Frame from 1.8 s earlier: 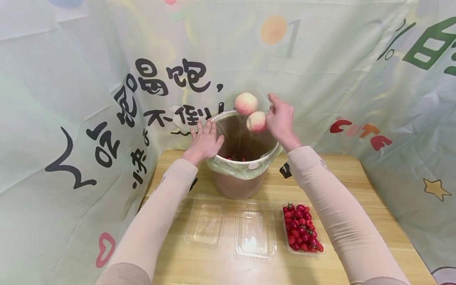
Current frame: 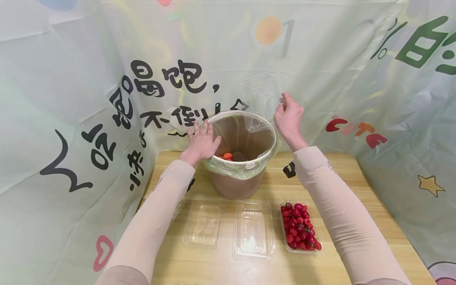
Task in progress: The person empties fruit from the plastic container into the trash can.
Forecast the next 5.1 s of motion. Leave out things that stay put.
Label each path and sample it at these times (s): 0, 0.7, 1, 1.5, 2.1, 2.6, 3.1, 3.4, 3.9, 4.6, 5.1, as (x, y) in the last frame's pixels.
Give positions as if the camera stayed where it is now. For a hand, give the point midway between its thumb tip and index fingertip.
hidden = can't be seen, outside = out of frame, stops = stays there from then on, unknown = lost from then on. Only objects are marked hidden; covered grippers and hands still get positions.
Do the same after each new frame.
small clear plastic container: (261, 102) (285, 100) (294, 108) (298, 124) (296, 146) (291, 164) (289, 173) (287, 175) (287, 177) stops
right hand: (286, 99) (310, 102) (316, 108) (318, 125) (319, 146) (315, 164) (313, 172) (311, 174) (311, 176) (312, 177) (316, 183)

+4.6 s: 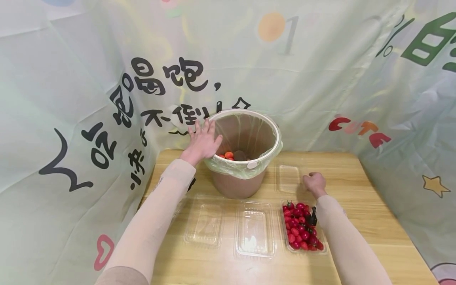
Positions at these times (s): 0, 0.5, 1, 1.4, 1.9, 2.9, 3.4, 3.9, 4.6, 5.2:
large clear plastic container: (303, 228) (303, 228) (303, 228) (303, 228) (302, 227) (302, 227) (303, 227) (307, 213) (308, 176) (309, 149)
bunch of small red fruit: (302, 228) (302, 228) (302, 228) (302, 228) (302, 227) (301, 227) (303, 227) (307, 212) (308, 176) (308, 149)
right hand: (314, 177) (318, 183) (322, 198) (318, 208) (316, 210) (319, 211) (323, 210) (328, 197) (328, 161) (329, 136)

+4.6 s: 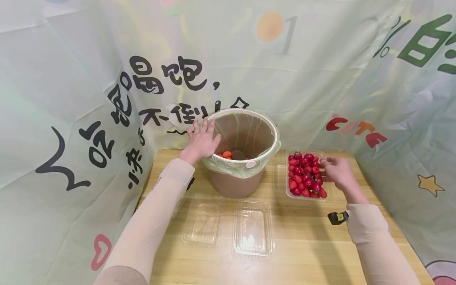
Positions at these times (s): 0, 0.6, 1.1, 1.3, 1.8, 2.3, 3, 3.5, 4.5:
large clear plastic container: (306, 176) (307, 149) (299, 131) (293, 126) (277, 118) (263, 113) (254, 115) stops
bunch of small red fruit: (306, 176) (306, 149) (299, 130) (292, 125) (277, 118) (263, 114) (253, 117) (249, 120) (250, 121)
right hand: (326, 161) (327, 135) (319, 117) (313, 113) (297, 107) (286, 102) (276, 99) (271, 99) (271, 97)

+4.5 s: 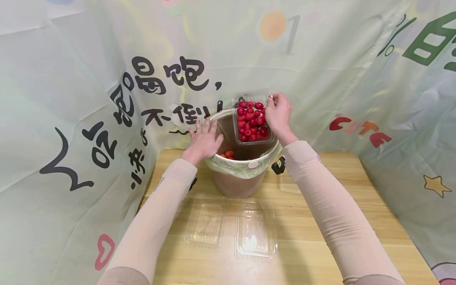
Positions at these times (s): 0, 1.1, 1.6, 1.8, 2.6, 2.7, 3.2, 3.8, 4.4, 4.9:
large clear plastic container: (253, 116) (251, 115) (251, 115) (251, 115) (249, 113) (249, 112) (248, 111) stops
bunch of small red fruit: (252, 121) (250, 119) (251, 121) (251, 122) (250, 130) (250, 130) (250, 125) (247, 124) stops
right hand: (274, 97) (271, 96) (271, 96) (270, 95) (268, 93) (268, 93) (267, 92) stops

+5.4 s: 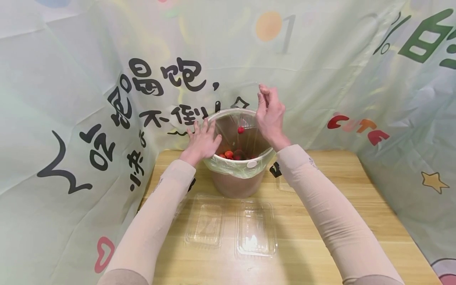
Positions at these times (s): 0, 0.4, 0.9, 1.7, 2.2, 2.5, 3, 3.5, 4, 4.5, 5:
large clear plastic container: (244, 108) (247, 107) (251, 107) (279, 100) (296, 106) (310, 115) (309, 139) (304, 168) (302, 190) (299, 206) (297, 216)
right hand: (264, 92) (267, 91) (271, 91) (302, 84) (319, 92) (329, 103) (333, 123) (325, 152) (322, 173) (317, 190) (314, 198)

